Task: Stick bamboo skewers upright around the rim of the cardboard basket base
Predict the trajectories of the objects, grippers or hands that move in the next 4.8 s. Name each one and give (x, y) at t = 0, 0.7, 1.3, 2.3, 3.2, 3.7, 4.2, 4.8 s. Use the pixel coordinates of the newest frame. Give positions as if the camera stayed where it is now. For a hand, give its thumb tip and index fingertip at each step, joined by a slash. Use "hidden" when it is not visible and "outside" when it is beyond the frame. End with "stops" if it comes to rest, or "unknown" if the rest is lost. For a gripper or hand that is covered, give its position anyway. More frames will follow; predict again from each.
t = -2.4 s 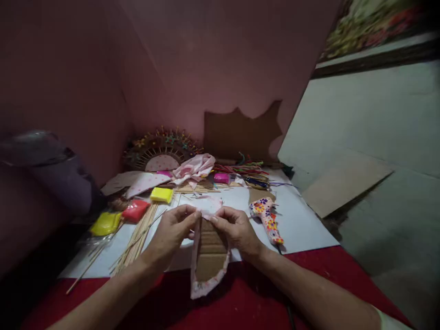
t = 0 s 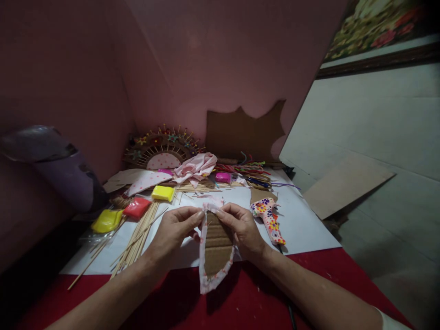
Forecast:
fabric-edged cardboard semicircle: (217, 247) (216, 249) (217, 249) (214, 209) (206, 212) (204, 221) stops
left hand: (205, 211)/(208, 219) (216, 228)/(211, 227) (217, 227)/(210, 225) (218, 228)/(211, 216) (205, 213)/(201, 217) (204, 219)/(197, 214) (239, 245)/(238, 237) (234, 232)/(234, 242)
right hand: (219, 211)/(219, 219) (216, 213)/(218, 225) (217, 211)/(219, 220) (218, 211)/(222, 222) (224, 207)/(221, 222) (237, 199)/(238, 202) (227, 205)/(226, 223) (228, 206)/(228, 223)

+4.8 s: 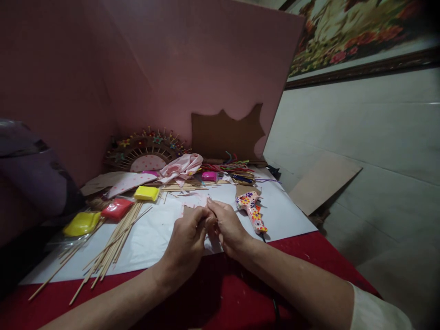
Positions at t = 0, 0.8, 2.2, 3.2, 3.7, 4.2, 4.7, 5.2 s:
left hand: (213, 220)/(214, 230) (212, 220)/(212, 239) unknown
right hand: (209, 196)/(209, 213) (217, 190)/(215, 203) (229, 178)/(231, 183) (226, 180)/(228, 186) (226, 179)/(228, 186) (227, 180)/(228, 186) (228, 178)/(230, 184) (229, 177)/(232, 182)

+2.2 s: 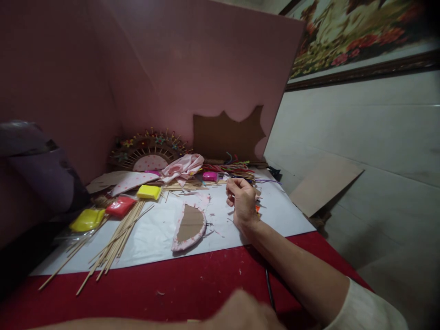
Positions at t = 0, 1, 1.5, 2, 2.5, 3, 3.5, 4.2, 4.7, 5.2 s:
right hand: (229, 178)/(232, 183) (226, 179)/(228, 186) (227, 179)/(228, 186) (227, 179)/(228, 186) (228, 178)/(230, 184) (229, 177)/(232, 182) (246, 166)/(248, 171) (242, 168)/(245, 174) stops

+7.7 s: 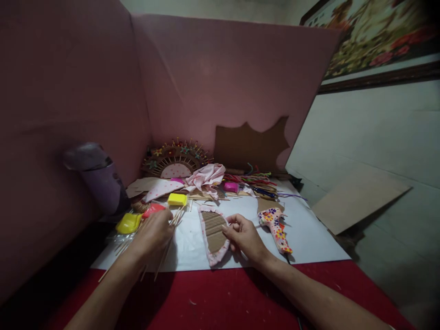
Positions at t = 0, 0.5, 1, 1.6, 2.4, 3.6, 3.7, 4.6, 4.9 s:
fabric-edged cardboard semicircle: (214, 234) (214, 232) (214, 229) (216, 224) (214, 255) (217, 246) (217, 246) (213, 247) (213, 247)
small bunch of bamboo skewers: (166, 237) (181, 231) (180, 226) (190, 221) (201, 216) (182, 206) (184, 206) (191, 218) (179, 234)
left hand: (166, 227)/(170, 229) (191, 213)/(185, 221) (195, 208)/(189, 215) (209, 195)/(208, 203) (219, 215)/(216, 223) (192, 197)/(199, 200) (189, 196)/(197, 200) (205, 210)/(207, 220) (193, 214)/(197, 204)
right hand: (222, 225)/(225, 225) (221, 223)/(224, 223) (223, 222)/(226, 220) (225, 221)/(227, 219) (225, 219)/(229, 232) (227, 215)/(231, 229) (226, 216)/(228, 229) (248, 203)/(242, 212) (242, 203)/(242, 209)

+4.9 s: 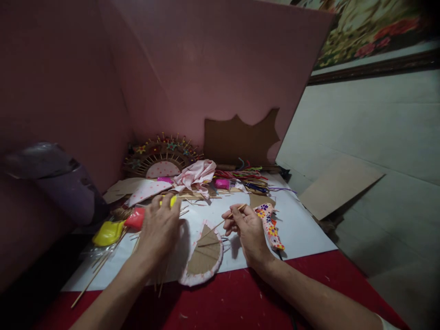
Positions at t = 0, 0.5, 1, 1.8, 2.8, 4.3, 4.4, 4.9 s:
fabric-edged cardboard semicircle: (204, 255) (206, 257) (205, 254) (212, 274) (217, 269) (218, 269) (218, 269) (219, 254)
single bamboo skewer: (221, 223) (224, 247) (239, 216) (233, 215) (236, 212) (243, 214) (243, 214) (244, 222)
small bunch of bamboo skewers: (164, 246) (167, 232) stops
left hand: (181, 219)/(185, 207) (215, 229)/(213, 226) (223, 238)/(226, 239) (224, 245)/(227, 241) (222, 234)/(223, 224) (224, 237)/(226, 228) (223, 237)/(225, 230) (225, 250)/(232, 244)
right hand: (233, 205)/(234, 210) (230, 211)/(229, 218) (252, 196)/(251, 202) (243, 199)/(245, 204) (245, 199)/(247, 206) (233, 211)/(236, 219) (231, 213)/(234, 220) (236, 226)/(234, 236)

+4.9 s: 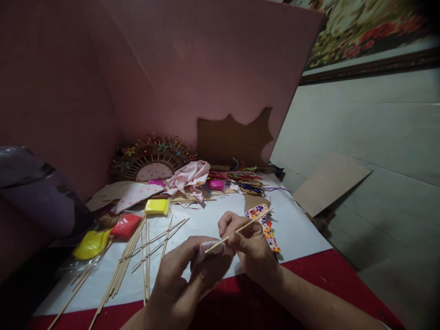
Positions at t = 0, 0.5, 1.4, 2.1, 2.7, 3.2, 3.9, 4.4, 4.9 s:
fabric-edged cardboard semicircle: (212, 269) (216, 282) (221, 284) (221, 285) (223, 285) (218, 280) (215, 281) (216, 281) (210, 283)
left hand: (218, 262)/(226, 255) (218, 261)/(222, 247) (216, 253)/(217, 246) (212, 247)/(216, 239) (201, 235)/(211, 248) (207, 241)/(211, 225) (210, 242)/(217, 228) (211, 248)/(215, 228) (210, 246)/(214, 230)
right hand: (230, 235)/(228, 246) (228, 234)/(225, 238) (220, 232)/(222, 241) (220, 230)/(222, 240) (219, 231)/(222, 240) (219, 229)/(221, 238) stops

